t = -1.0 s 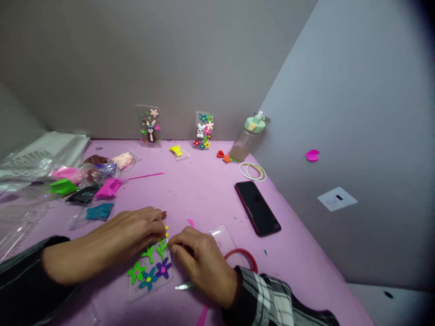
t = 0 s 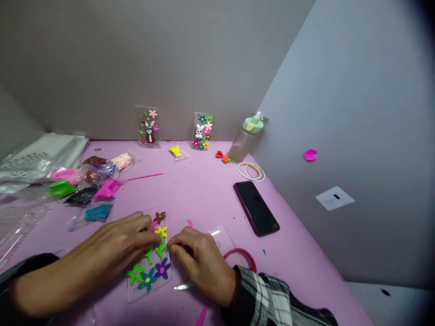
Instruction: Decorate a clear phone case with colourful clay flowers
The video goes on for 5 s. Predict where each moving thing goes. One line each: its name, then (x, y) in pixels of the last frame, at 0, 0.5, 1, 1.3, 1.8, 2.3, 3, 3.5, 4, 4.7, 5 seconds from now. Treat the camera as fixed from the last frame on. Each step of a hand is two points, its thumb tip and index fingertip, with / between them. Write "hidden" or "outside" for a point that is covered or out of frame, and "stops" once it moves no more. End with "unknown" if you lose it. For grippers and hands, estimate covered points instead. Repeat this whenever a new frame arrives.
clear phone case with colourful clay flowers: (150, 254) (148, 254) (147, 253) (149, 262) (109, 270) (115, 252) (120, 249) (119, 247) (119, 245) (117, 251) (117, 253)
right hand: (173, 247)/(163, 252) (174, 245)/(164, 251) (181, 255)/(169, 231) (173, 261)/(167, 231) (133, 284)/(128, 277) (135, 275)/(142, 256) (153, 245)/(147, 246) (248, 211)/(262, 195) (259, 205)/(270, 191) (273, 212)/(266, 197) (267, 202)/(259, 187)

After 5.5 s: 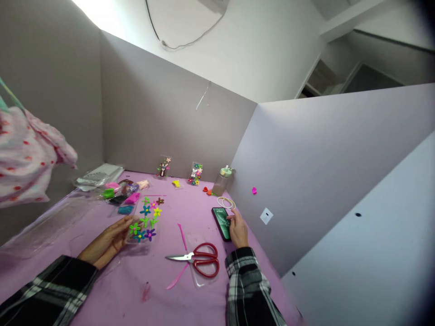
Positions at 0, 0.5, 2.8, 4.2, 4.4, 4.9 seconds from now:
right hand: (234, 219)/(230, 210) (231, 221)/(227, 212) (215, 214)/(212, 212) (163, 225)/(162, 224) stops

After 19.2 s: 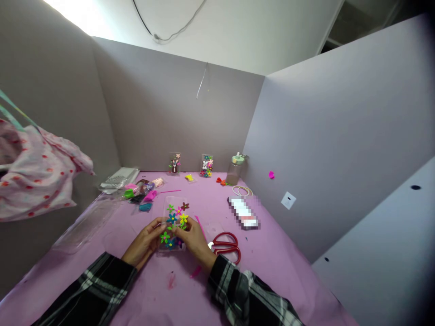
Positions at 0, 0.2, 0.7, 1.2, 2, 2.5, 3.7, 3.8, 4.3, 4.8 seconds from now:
right hand: (172, 229)/(173, 222) (172, 229)/(174, 223) (172, 230)/(173, 222) (171, 229)/(173, 222) (181, 218)/(178, 220) (178, 222)/(177, 220) (176, 226)/(177, 224) (176, 226)/(176, 224) (184, 215)/(181, 218) (189, 210)/(184, 212)

